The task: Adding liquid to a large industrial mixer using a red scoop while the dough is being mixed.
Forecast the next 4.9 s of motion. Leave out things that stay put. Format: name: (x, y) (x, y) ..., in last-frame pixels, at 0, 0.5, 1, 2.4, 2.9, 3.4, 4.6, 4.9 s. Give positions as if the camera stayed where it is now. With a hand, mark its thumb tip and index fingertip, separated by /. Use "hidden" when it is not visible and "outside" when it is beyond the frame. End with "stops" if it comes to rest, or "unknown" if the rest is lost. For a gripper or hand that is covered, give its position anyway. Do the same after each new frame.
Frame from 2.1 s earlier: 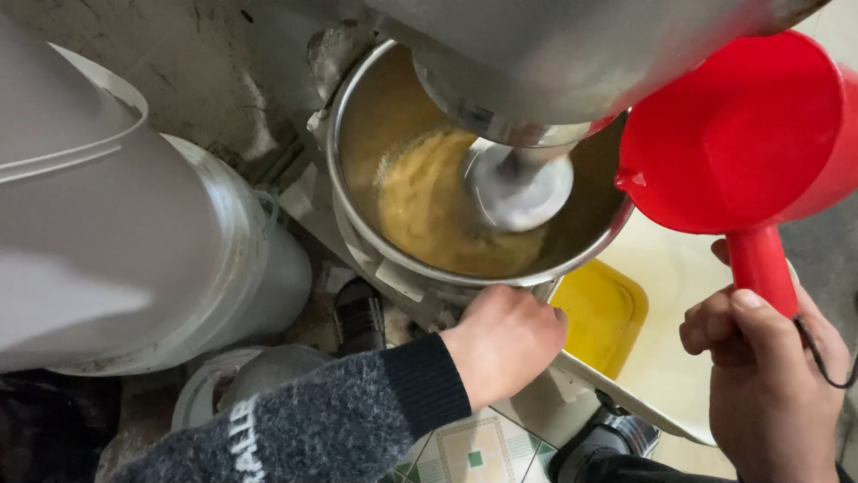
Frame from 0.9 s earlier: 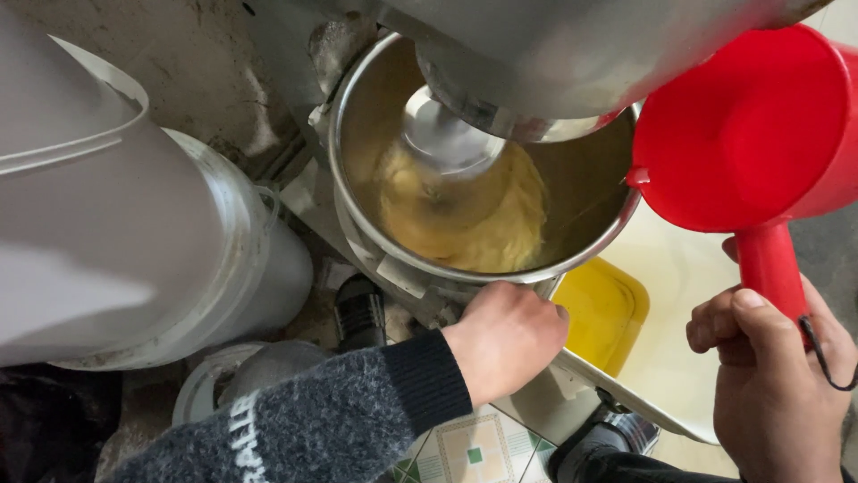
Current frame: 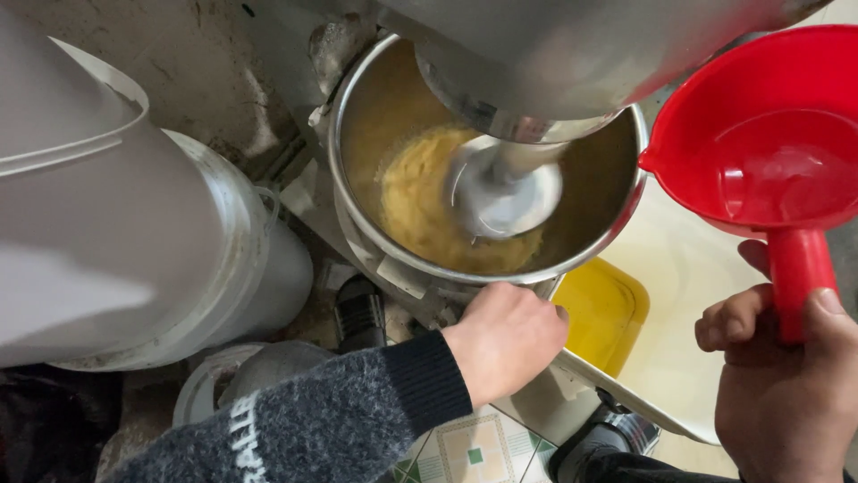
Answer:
red plastic scoop: (770, 142) (771, 140) (767, 142) (839, 144) (826, 151) (790, 140) (804, 134) (804, 132)
left hand: (529, 327)/(532, 337) (528, 329)/(533, 336) (532, 326)/(534, 333) (194, 435)/(211, 434) (337, 105)/(322, 118) (357, 111)/(338, 126) (368, 121)/(333, 119) (369, 121)/(327, 112)
right hand: (814, 296)/(745, 257) (810, 292)/(747, 252) (805, 293)/(742, 253) (823, 300)/(765, 260) (805, 295)/(755, 256) (766, 286)/(735, 250) (745, 299)/(737, 340) (744, 299)/(737, 324)

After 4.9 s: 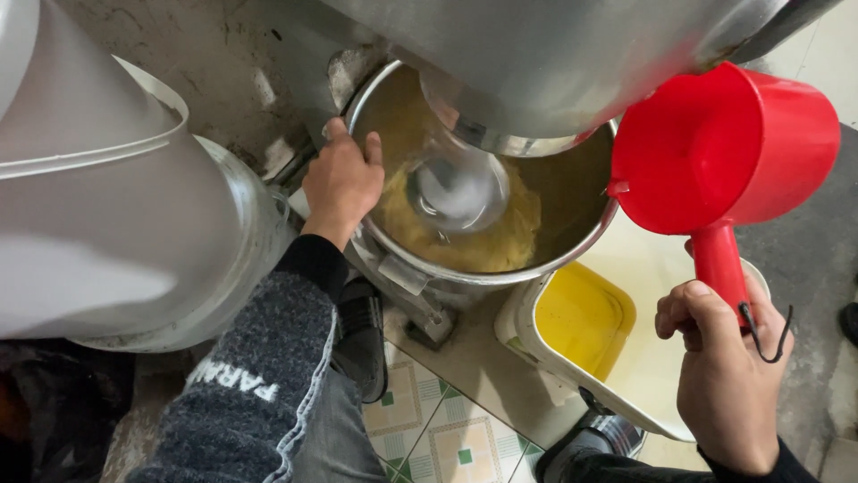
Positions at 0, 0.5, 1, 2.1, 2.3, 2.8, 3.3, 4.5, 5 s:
red plastic scoop: (720, 156) (721, 156) (720, 159) (639, 287) (634, 293) (624, 288) stops
left hand: (374, 134)/(336, 125) (374, 133)/(334, 123) (376, 135)/(336, 123) (380, 140)/(346, 140) (374, 139)/(341, 135) (369, 140)/(337, 131) (372, 148)/(336, 124) (366, 150)/(331, 119) (366, 143)/(340, 138)
right hand: (686, 296)/(680, 317) (684, 294)/(677, 298) (725, 282)/(692, 252) (679, 244)/(683, 274) (673, 246)/(673, 282) outside unknown

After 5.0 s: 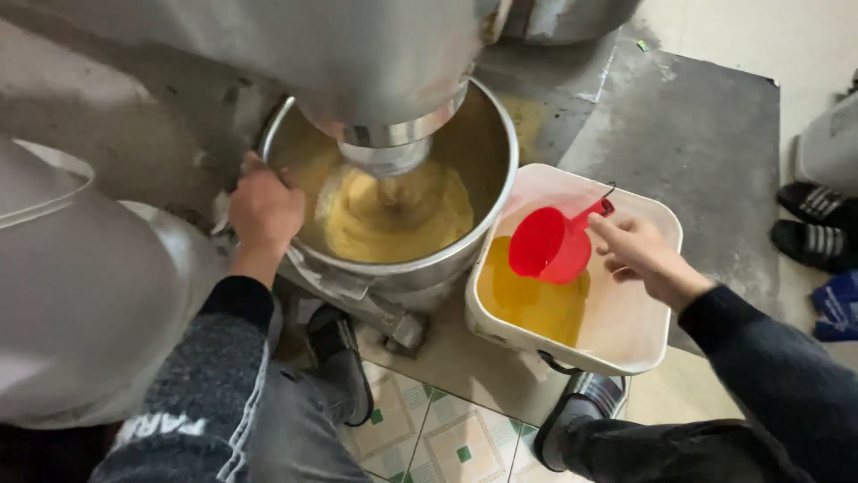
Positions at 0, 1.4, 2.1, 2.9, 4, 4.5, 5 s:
red plastic scoop: (552, 244) (543, 267) (547, 260) (635, 172) (569, 111) (552, 112) (541, 112)
left hand: (285, 172)/(262, 174) (289, 175)/(255, 167) (291, 173)/(261, 168) (290, 163)/(250, 159) (290, 159)/(261, 167) (293, 162)/(254, 159) (295, 163)/(250, 155)
right hand: (583, 217)/(597, 241) (543, 277)/(559, 292) (574, 265)/(580, 290) (658, 243)/(635, 243) (614, 220)/(596, 205) (600, 225)/(583, 209) (594, 227)/(581, 207)

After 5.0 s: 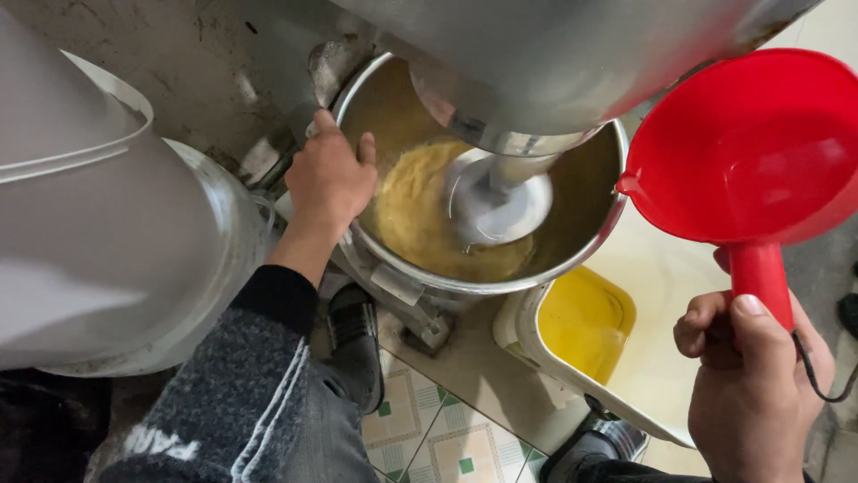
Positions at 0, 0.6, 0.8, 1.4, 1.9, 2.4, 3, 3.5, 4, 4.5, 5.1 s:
red plastic scoop: (748, 158) (750, 157) (752, 157) (757, 158) (766, 163) (762, 162) (759, 162) (754, 161) (742, 160) stops
left hand: (368, 136)/(320, 116) (368, 135)/(325, 121) (368, 135)/(325, 123) (368, 136)/(320, 116) (367, 135)/(328, 127) (365, 136)/(317, 112) (364, 133)/(332, 132) (364, 134)/(328, 126) (365, 135)/(320, 115) stops
right hand: (745, 302)/(716, 266) (747, 302)/(721, 269) (750, 304)/(722, 270) (770, 312)/(733, 264) (795, 311)/(736, 259) (794, 311)/(737, 262) (792, 311)/(734, 261) (778, 309)/(730, 259) (760, 311)/(718, 270) (746, 305)/(716, 267) (749, 308)/(725, 263)

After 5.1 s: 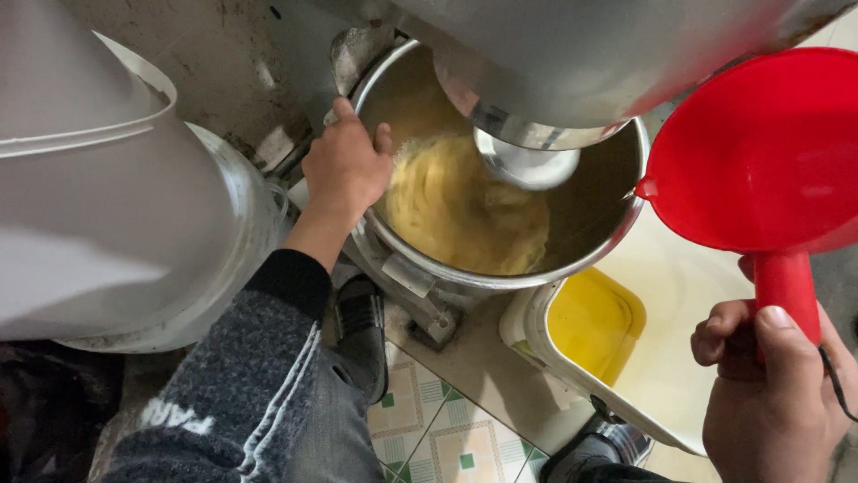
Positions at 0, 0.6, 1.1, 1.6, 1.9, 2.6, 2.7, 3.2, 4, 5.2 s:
red plastic scoop: (766, 161) (769, 160) (784, 167) (794, 170) (785, 168) (786, 166) (784, 167) (780, 165) (761, 164) (761, 161)
right hand: (770, 316)/(746, 270) (772, 315)/(750, 269) (819, 319)/(755, 267) (815, 323)/(758, 279) (809, 322)/(755, 281) (810, 323)/(754, 271) (807, 324)/(754, 272) (800, 322)/(752, 271) (766, 317)/(736, 279) (766, 318)/(743, 272)

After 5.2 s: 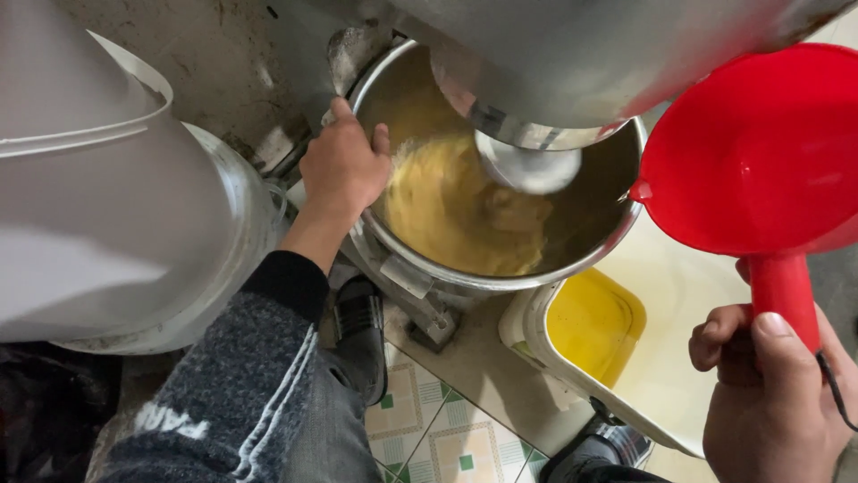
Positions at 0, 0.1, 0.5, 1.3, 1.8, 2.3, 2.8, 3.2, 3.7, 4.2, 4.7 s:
right hand: (767, 321)/(744, 273) (768, 319)/(745, 271) (801, 328)/(750, 275) (808, 329)/(750, 274) (808, 324)/(752, 275) (805, 325)/(746, 274) (797, 324)/(745, 272) (776, 325)/(740, 282) (759, 320)/(733, 283) stops

